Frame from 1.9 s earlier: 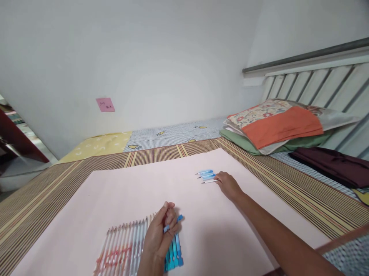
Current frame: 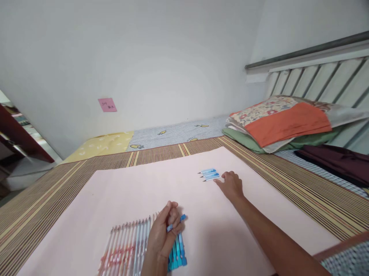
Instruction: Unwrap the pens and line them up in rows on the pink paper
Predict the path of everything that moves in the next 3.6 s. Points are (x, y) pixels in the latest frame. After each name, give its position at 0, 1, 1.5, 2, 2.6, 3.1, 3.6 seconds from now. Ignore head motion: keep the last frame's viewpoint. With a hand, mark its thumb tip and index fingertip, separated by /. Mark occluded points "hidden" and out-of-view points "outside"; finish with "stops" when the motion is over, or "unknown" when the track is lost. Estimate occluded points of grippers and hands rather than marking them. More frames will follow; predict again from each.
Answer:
blue pen rear section with knob: (178, 222) (176, 218) (172, 209) (187, 196) (213, 183) stops
left hand: (173, 201)/(178, 206) (164, 199)/(173, 202) (164, 199)/(171, 199) (167, 198)/(176, 197) (167, 199)/(174, 199) stops
right hand: (216, 179)/(222, 179) (204, 177)/(205, 179) (179, 213)/(173, 212) (189, 198)/(189, 201) (215, 180)/(213, 184) (217, 181)/(215, 182) (217, 179)/(215, 181)

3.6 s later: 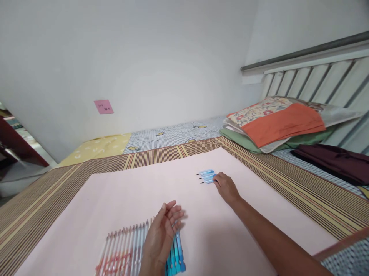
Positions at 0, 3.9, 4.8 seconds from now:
light blue pen front barrel: hidden (175, 227) (184, 214)
blue pen rear section with knob: (182, 258) (182, 258) (192, 222)
left hand: (167, 204)/(174, 203) outside (155, 202)/(159, 204)
right hand: (215, 180)/(213, 182) (189, 243)/(190, 246) (194, 222)/(190, 220)

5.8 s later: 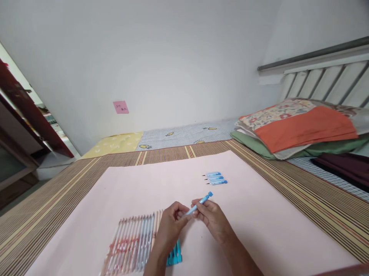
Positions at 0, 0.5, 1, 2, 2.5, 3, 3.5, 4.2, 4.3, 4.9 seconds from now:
light blue pen front barrel: (191, 212) (191, 210) (195, 211) (193, 221) (196, 210) (195, 208) (192, 209) (193, 207) (192, 207) (179, 200)
blue pen rear section with knob: (205, 199) (205, 196) (204, 194) (204, 193) (209, 195) (210, 196) (211, 197) (216, 195) (217, 195) (204, 202)
white pen refill: hidden hidden hidden hidden hidden hidden hidden (203, 200) (203, 200) (182, 189)
left hand: (194, 213)/(190, 214) (195, 211)/(190, 222) (194, 210)/(195, 225) (192, 207)/(199, 228) (198, 209)/(195, 217) (191, 204)/(194, 216) (188, 203)/(192, 215) (187, 202)/(190, 216) (187, 202)/(190, 216) (177, 200)/(182, 205)
right hand: (197, 202)/(193, 204) (196, 200)/(193, 206) (196, 202)/(193, 208) (200, 200)/(192, 206) (198, 199)/(199, 205) (199, 199)/(197, 203) (199, 198)/(196, 202) (206, 195)/(199, 196) (207, 194)/(201, 195) (200, 197)/(196, 204)

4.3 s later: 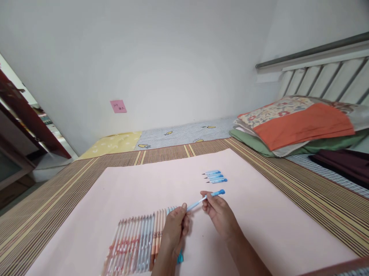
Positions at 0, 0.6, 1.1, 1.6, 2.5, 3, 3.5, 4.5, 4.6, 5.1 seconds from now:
light blue pen front barrel: (193, 206) (179, 200) (182, 200) (199, 208) (197, 205) (221, 191) (221, 188) (220, 184) stops
blue pen rear section with knob: (217, 193) (204, 201) (184, 218) (199, 225) (198, 223) (192, 221) (190, 220) stops
white pen refill: (204, 199) (182, 188) (186, 190) (209, 199) (209, 207) (238, 192) (235, 188) (230, 181) stops
left hand: (188, 202)/(190, 215) (177, 199)/(182, 205) (179, 199)/(184, 207) (194, 205)/(192, 220) (191, 204)/(190, 218) (184, 201)/(192, 206) stops
right hand: (207, 193)/(201, 194) (200, 196)/(196, 204) (188, 209)/(188, 232) (204, 198)/(202, 199) (196, 205)/(195, 204) (225, 186)/(225, 186) unknown

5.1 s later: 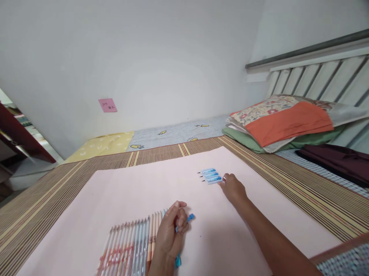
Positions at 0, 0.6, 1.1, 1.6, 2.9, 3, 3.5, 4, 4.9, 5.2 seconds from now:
white pen refill: (224, 179) (227, 172) hidden hidden (220, 182) (221, 182) (219, 182) (217, 185) (213, 184) (213, 183)
right hand: (221, 181)/(223, 181) (225, 176)/(224, 177) (220, 180)/(219, 182) (220, 181)/(218, 181) (219, 180)/(221, 179) (222, 182)/(222, 179) (229, 182)/(227, 184) (223, 182)/(227, 184) (219, 182)/(225, 183) (219, 182)/(224, 183)

